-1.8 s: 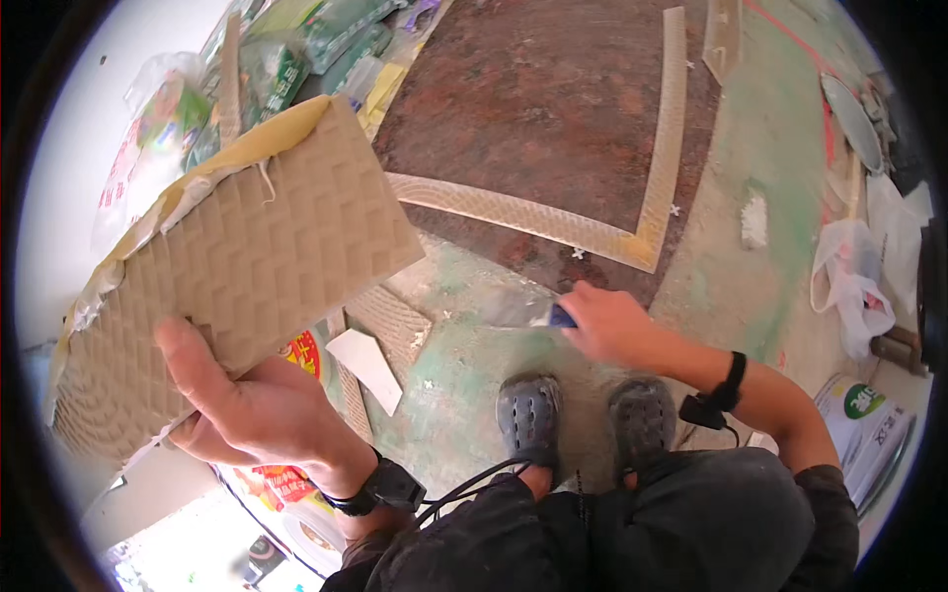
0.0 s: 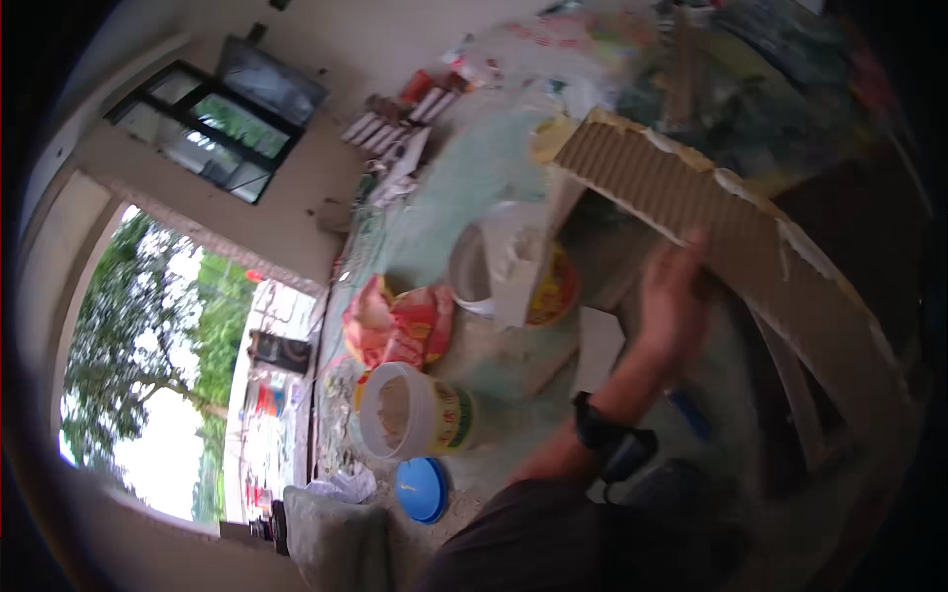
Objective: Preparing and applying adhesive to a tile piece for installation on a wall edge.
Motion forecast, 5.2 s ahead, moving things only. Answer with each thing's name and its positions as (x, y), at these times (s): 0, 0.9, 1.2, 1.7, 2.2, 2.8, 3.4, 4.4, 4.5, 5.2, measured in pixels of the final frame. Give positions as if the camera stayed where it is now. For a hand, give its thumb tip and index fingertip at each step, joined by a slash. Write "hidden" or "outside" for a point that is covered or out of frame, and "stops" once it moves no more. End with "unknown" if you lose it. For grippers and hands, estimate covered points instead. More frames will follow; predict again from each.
long beige tile piece with adhesive along one edge: (748, 252) (745, 390) (742, 381) (747, 357) (744, 349) (731, 370) (754, 374) (734, 374) (738, 368) (739, 352)
left hand: (684, 231)/(703, 219) (643, 260)/(642, 238) (650, 238)/(651, 224) (661, 214)/(661, 203) (658, 211)/(659, 205) (638, 192)/(648, 196) unknown

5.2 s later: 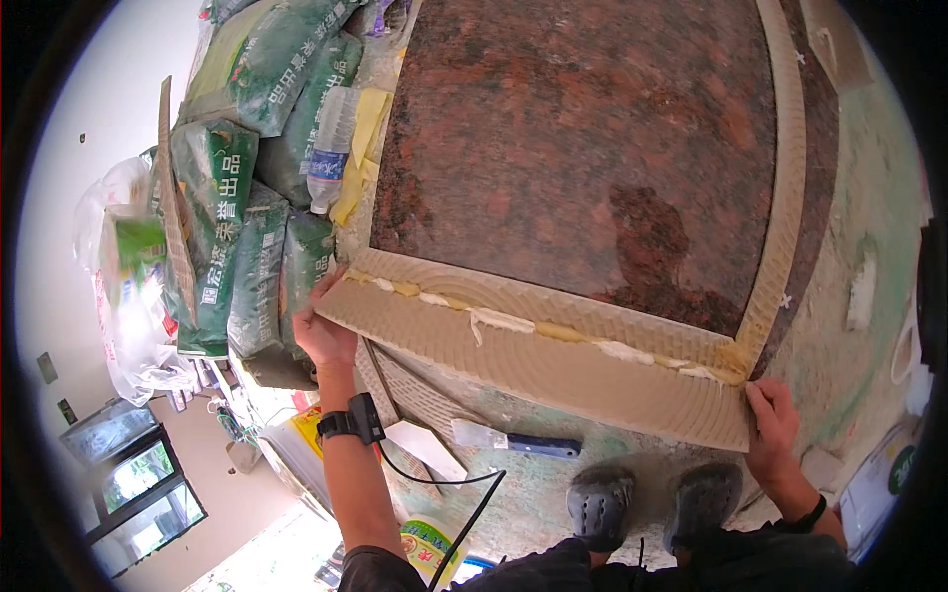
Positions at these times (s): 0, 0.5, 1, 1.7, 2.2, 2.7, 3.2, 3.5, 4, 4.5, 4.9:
long beige tile piece with adhesive along one edge: (533, 364) (528, 359) (538, 353) (555, 362) (556, 359) (528, 333) (531, 286) (541, 287) (536, 287) (546, 263) (541, 270)
left hand: (304, 300)/(332, 271) (338, 294)/(339, 271) (337, 282)/(337, 267) (322, 278)/(324, 263) (338, 276)/(328, 262) (344, 271)/(342, 259) (359, 255)/(355, 250) (360, 253)/(353, 248) (366, 261)/(359, 256) (371, 259)/(361, 247) (371, 259)/(354, 239)
right hand: (749, 409)/(749, 387) (744, 407)/(749, 388) (742, 407)/(748, 385) (732, 412)/(743, 387) (730, 410)/(745, 383) (747, 391)/(753, 376) (766, 362)/(767, 357) (762, 355)/(764, 350) (764, 356)/(766, 353) (776, 350)/(778, 348) (779, 351)/(784, 349)

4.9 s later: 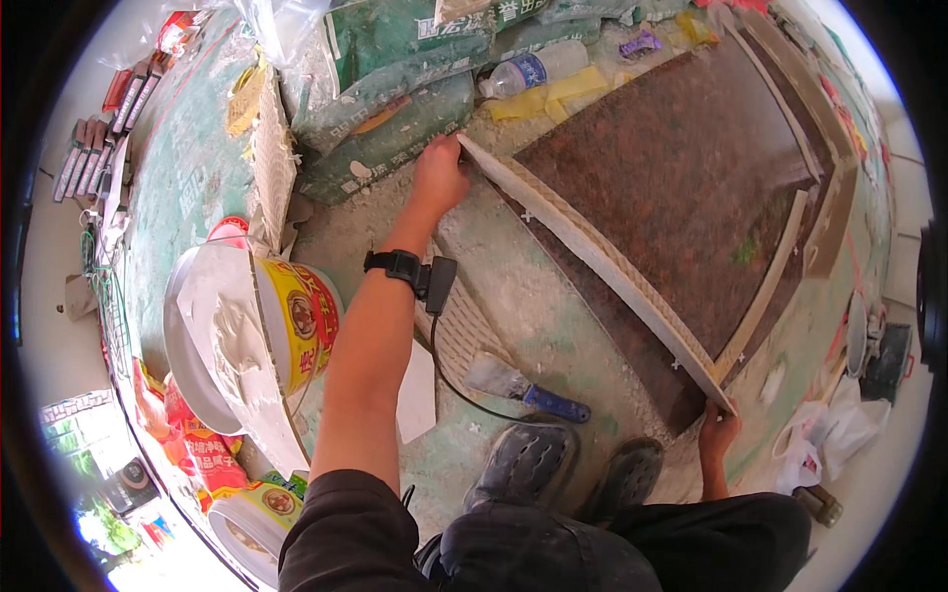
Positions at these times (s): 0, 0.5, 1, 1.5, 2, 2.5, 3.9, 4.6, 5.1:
long beige tile piece with adhesive along one edge: (615, 266) (614, 266) (609, 270) (605, 272) (604, 272) (592, 283) (573, 287) (582, 282) (588, 285)
left hand: (461, 165)/(463, 138) (456, 162)/(463, 144) (460, 168)/(461, 147) (461, 168)/(460, 151) (459, 165)/(460, 145) (455, 174)/(459, 162) (449, 177)/(450, 141) (446, 163)/(460, 130) (466, 158)/(477, 149)
right hand: (712, 401)/(715, 401) (713, 400)/(714, 401) (710, 402)/(713, 400) (712, 403)/(714, 402) (711, 403)/(713, 404) (708, 414)/(709, 412) (702, 423)/(707, 418) stops

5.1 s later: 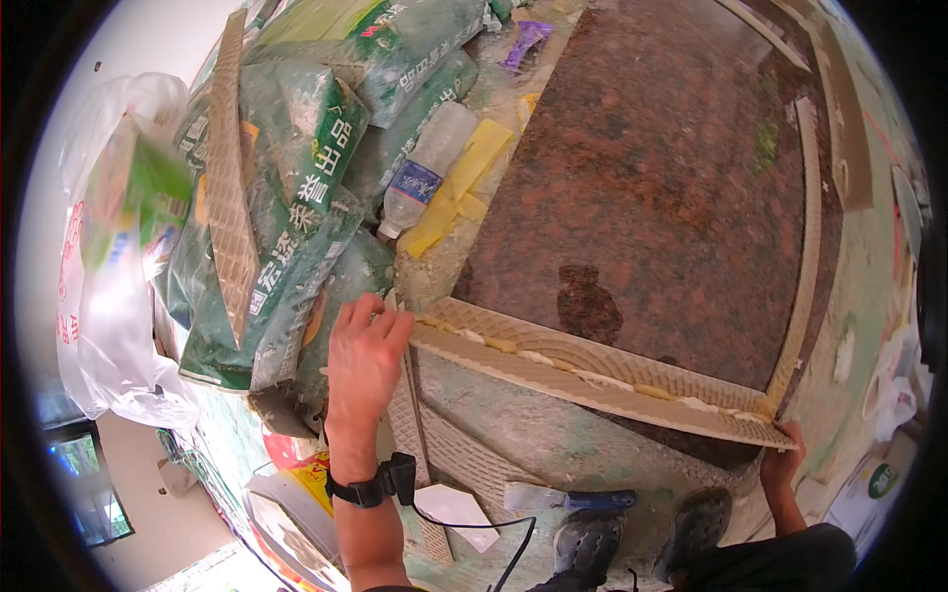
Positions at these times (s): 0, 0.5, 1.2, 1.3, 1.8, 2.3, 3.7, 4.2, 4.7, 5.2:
long beige tile piece with adhesive along one edge: (590, 385) (589, 388) (584, 381) (584, 381) (593, 370) (605, 361) (618, 371) (617, 366) (619, 365) (608, 361)
left hand: (399, 336)/(403, 323) (412, 352)/(410, 340) (409, 329)/(389, 297) (410, 328)/(394, 295) (413, 318)/(397, 291) (403, 307)/(392, 284) (390, 299)/(382, 282) (391, 296)/(386, 280) (390, 296)/(384, 278) (403, 303)/(393, 283)
right hand: (774, 430)/(776, 427) (774, 430)/(776, 427) (776, 430)/(778, 425) (777, 430)/(778, 424) (776, 422)/(778, 418) (770, 415)/(773, 411) stops

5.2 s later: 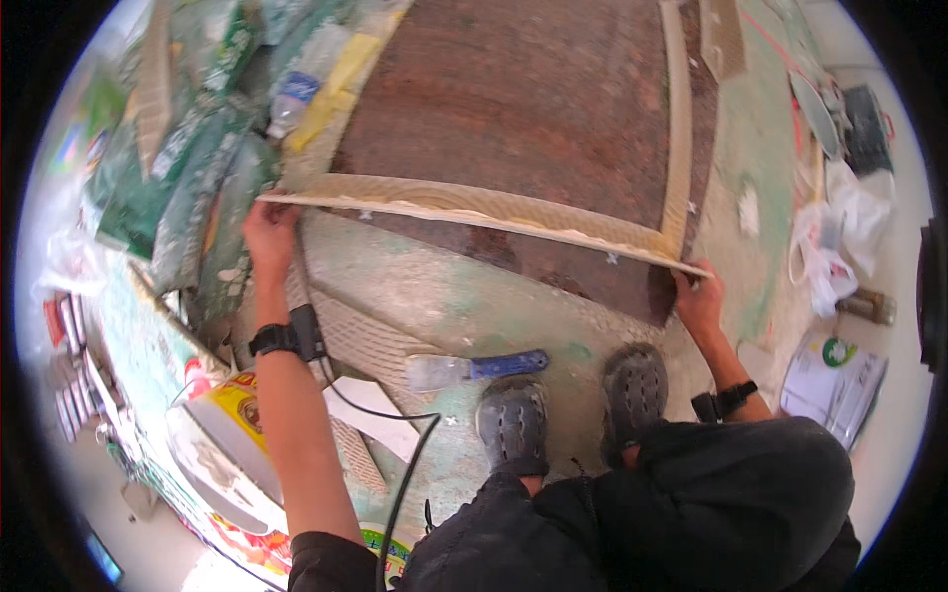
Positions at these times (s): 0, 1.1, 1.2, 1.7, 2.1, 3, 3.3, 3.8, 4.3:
left hand: (292, 207)/(283, 190) (306, 205)/(297, 189) (306, 204)/(297, 189) (305, 204)/(297, 190) (305, 204)/(297, 190) (282, 218)/(265, 208) (492, 300)/(497, 288) (604, 319)/(615, 283) (615, 325)/(617, 284)

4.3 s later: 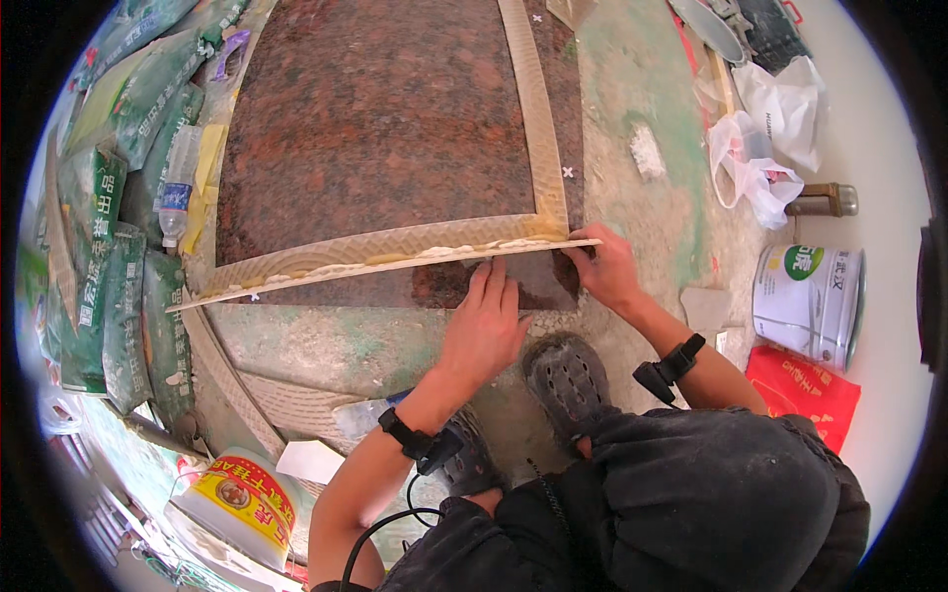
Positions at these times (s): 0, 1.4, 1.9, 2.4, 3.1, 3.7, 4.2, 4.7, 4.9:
long beige tile piece with adhesive along one edge: (379, 265) (377, 264) (377, 264) (381, 250) (357, 255) stops
left hand: (523, 322)/(510, 281) (513, 327)/(511, 287) (516, 327)/(517, 291) (205, 321)/(191, 316) (217, 298)/(207, 292) stops
right hand: (569, 248)/(573, 240) (571, 245)/(575, 239) (572, 246)/(576, 239) (581, 240)/(586, 235) stops

